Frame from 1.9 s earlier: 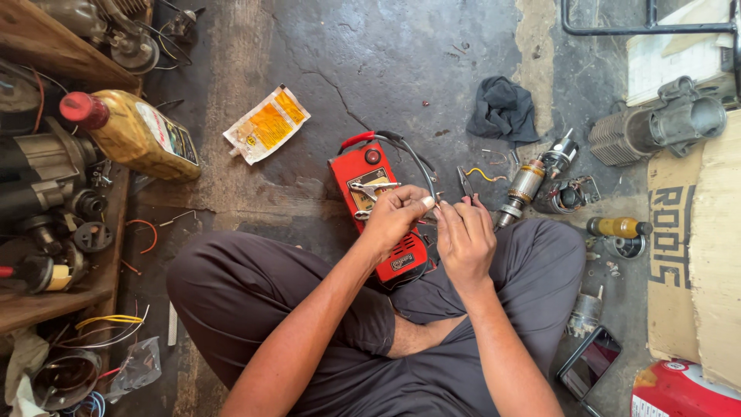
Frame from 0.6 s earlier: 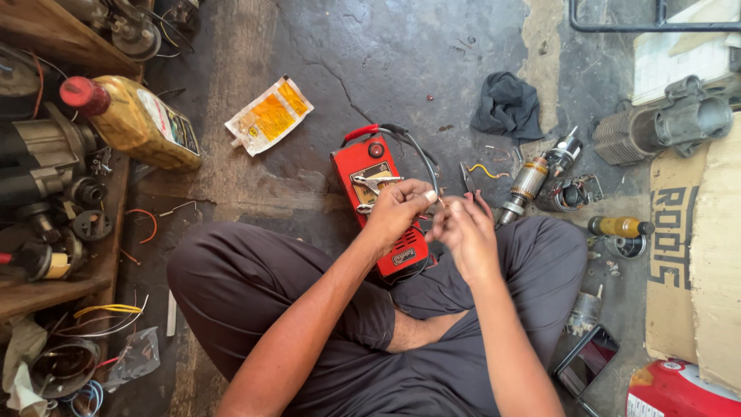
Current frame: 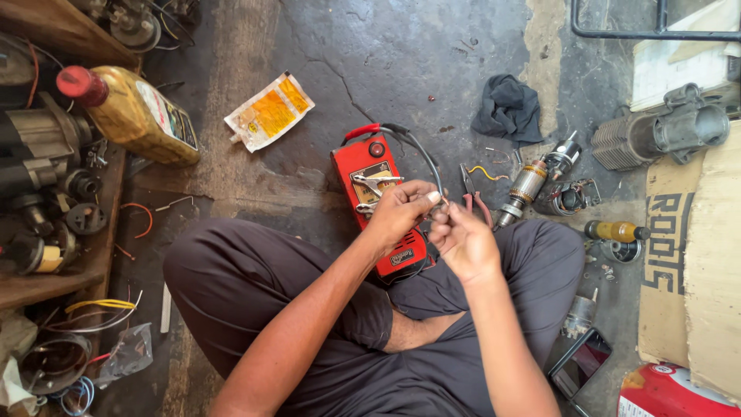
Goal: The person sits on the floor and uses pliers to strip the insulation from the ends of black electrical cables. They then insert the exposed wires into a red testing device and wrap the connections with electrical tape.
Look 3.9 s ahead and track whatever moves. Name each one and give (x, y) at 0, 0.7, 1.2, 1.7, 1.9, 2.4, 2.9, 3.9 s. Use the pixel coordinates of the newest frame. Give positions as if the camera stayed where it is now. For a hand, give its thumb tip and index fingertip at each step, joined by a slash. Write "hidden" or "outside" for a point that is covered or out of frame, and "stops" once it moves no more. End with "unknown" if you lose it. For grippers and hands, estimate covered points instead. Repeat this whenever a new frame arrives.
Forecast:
pink-handled needle-nose pliers: (471, 193) (471, 193) (471, 193) (471, 193) (471, 193) (471, 196) (489, 187) (469, 191)
short black tester lead: (430, 162) (429, 159) (428, 156) (429, 155) (428, 156) (425, 155) (415, 144) (407, 144)
left hand: (434, 195)/(440, 196) (436, 198)/(441, 197) (437, 195)/(440, 196) (435, 193)/(440, 195) (434, 194)/(439, 196) (431, 189)/(439, 199) (424, 172)/(436, 178) (419, 170)/(433, 172)
right hand: (447, 207)/(442, 204) (445, 205)/(442, 212) (445, 211)/(459, 199) (453, 208)/(454, 198) (444, 210)/(452, 203) (470, 202)/(483, 199) (483, 204)/(481, 196) (475, 193)/(483, 193)

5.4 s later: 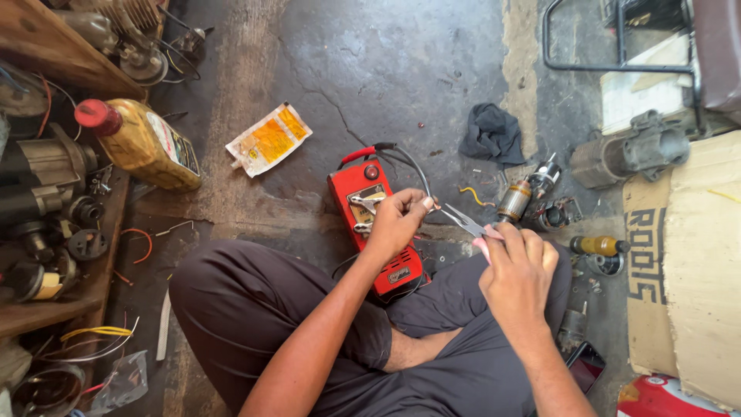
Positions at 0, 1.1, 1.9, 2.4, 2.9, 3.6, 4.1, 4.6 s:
pink-handled needle-nose pliers: (476, 231) (467, 226) (455, 249) (457, 245) (471, 224) (469, 223) (447, 236) (444, 223)
left hand: (429, 201)/(433, 207) (432, 200)/(429, 210) (431, 203)/(439, 209) (420, 193)/(432, 196) (422, 194)/(436, 197) (426, 195)/(439, 196) (432, 198)/(437, 193) (434, 203)/(436, 203)
right hand: (484, 250)/(487, 234) (473, 241)/(484, 236) (477, 290)/(459, 271) (465, 280)/(454, 253) (475, 232)/(480, 216) (475, 229)/(477, 224) (437, 273)/(435, 264) (429, 253)/(427, 222)

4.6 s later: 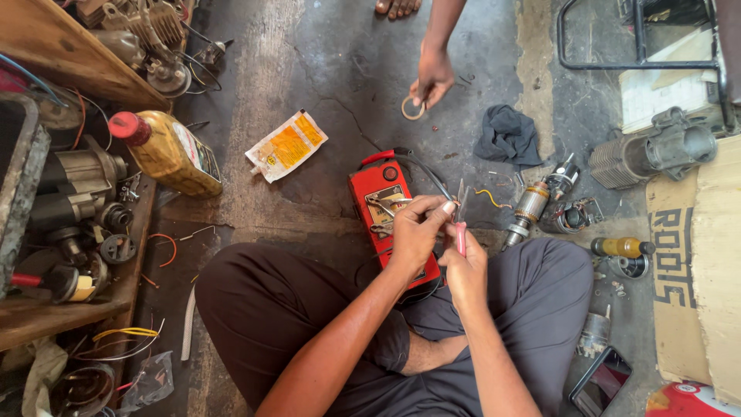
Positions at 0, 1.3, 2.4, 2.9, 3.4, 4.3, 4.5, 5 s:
pink-handled needle-nose pliers: (460, 226) (457, 220) (458, 223) (457, 225) (457, 225) (495, 224) (489, 219) (485, 223)
right hand: (445, 256)/(442, 226) (442, 234)/(439, 239) (450, 257)/(452, 250) (444, 252)/(439, 240) (440, 229)/(443, 229) (511, 242)/(509, 231) (504, 237)/(503, 217) (497, 239)/(498, 223)

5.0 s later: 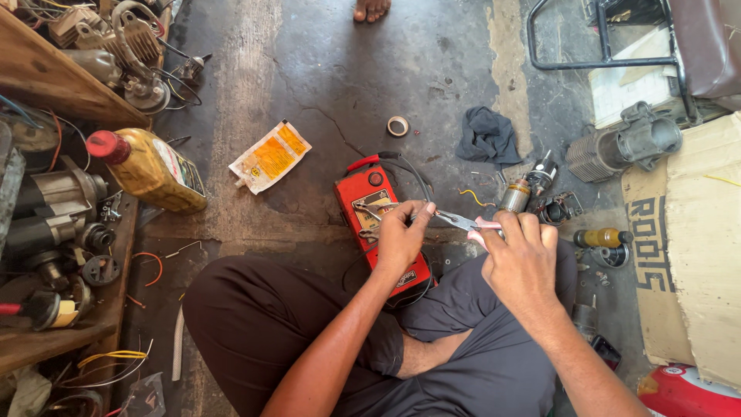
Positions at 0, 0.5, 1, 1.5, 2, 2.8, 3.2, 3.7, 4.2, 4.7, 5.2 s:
pink-handled needle-nose pliers: (469, 225) (468, 231) (461, 242) (445, 245) (457, 241) (464, 217) (464, 217) (464, 217) (464, 217) (464, 216) (471, 267)
short black tester lead: (418, 177) (423, 181) (422, 183) (420, 175) (447, 178) stops
long black electrical cable: hidden hidden hidden hidden hidden (420, 270) (384, 223) (457, 342) (394, 317) (453, 229) (455, 246)
left hand: (431, 206)/(430, 213) (434, 208)/(423, 220) (425, 206)/(432, 216) (418, 203)/(427, 217) (411, 197)/(417, 202) (389, 227)/(395, 237) (362, 208)/(372, 213) (399, 230)/(386, 216) (409, 237)/(425, 242) (436, 234)/(445, 227) (447, 252)/(450, 248)
right hand: (482, 240)/(482, 224) (478, 243)/(475, 233) (474, 265)/(469, 265) (462, 280)/(446, 264) (461, 267)/(460, 267) (420, 235)/(422, 225) (453, 247)/(450, 244) (504, 284)/(490, 280) (465, 239)/(463, 244) (456, 223)/(459, 229) (470, 312)/(451, 273)

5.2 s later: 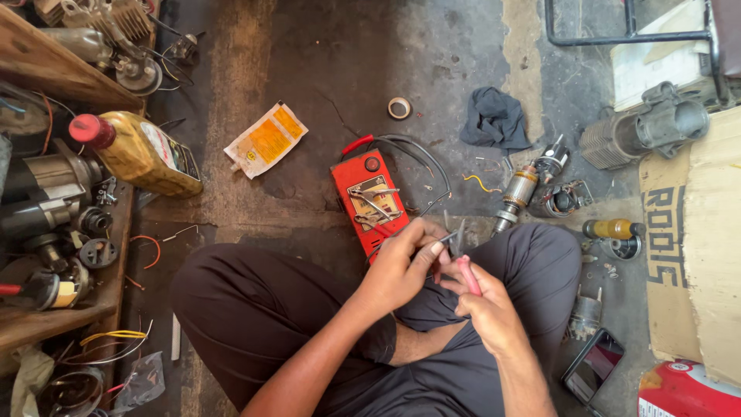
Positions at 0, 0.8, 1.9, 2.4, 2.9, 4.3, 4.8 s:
pink-handled needle-nose pliers: (462, 261) (456, 257) (449, 265) (455, 261) (449, 260) (461, 276) (465, 267)
long black electrical cable: (445, 239) (441, 243) (435, 233) (443, 254) (437, 246) (447, 254) (433, 258)
left hand: (436, 245)/(440, 240) (443, 248)/(438, 241) (434, 244)/(420, 253) (442, 255)/(438, 249) (430, 247)/(426, 244) (445, 266)/(442, 256) (443, 270)/(429, 261)
right hand: (462, 306)/(445, 264) (446, 298)/(447, 285) (444, 263)/(433, 251) (444, 284)/(445, 280) (452, 273)/(442, 255) (463, 304)/(460, 282) (479, 306)/(453, 273)

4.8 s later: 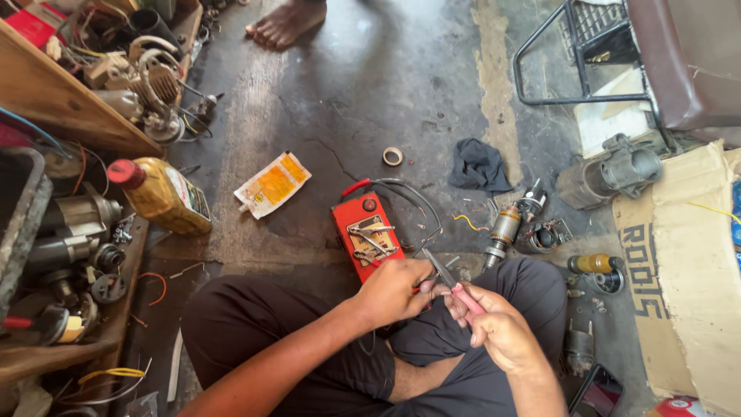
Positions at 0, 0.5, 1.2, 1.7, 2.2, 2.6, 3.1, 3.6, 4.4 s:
pink-handled needle-nose pliers: (455, 287) (456, 291) (449, 285) (449, 284) (448, 284) (428, 302) (447, 293) (446, 301) (446, 293)
long black electrical cable: (426, 280) (427, 282) (423, 250) (409, 265) (412, 265) (388, 313) (412, 263) (417, 286) (404, 271)
left hand: (436, 292)/(422, 283) (443, 293)/(418, 288) (430, 268)/(426, 255) (430, 269)/(427, 273) (421, 264)/(424, 274) (396, 240)/(415, 241) (431, 284)/(428, 285) (438, 304)/(414, 303) (440, 294)/(403, 299)
right hand: (472, 329)/(446, 299) (473, 338)/(450, 301) (443, 327)/(445, 310) (448, 327)/(451, 311) (443, 322)/(448, 310) (427, 334)/(427, 316) (457, 325)/(453, 314) (471, 343)/(446, 316) (470, 340)/(442, 309)

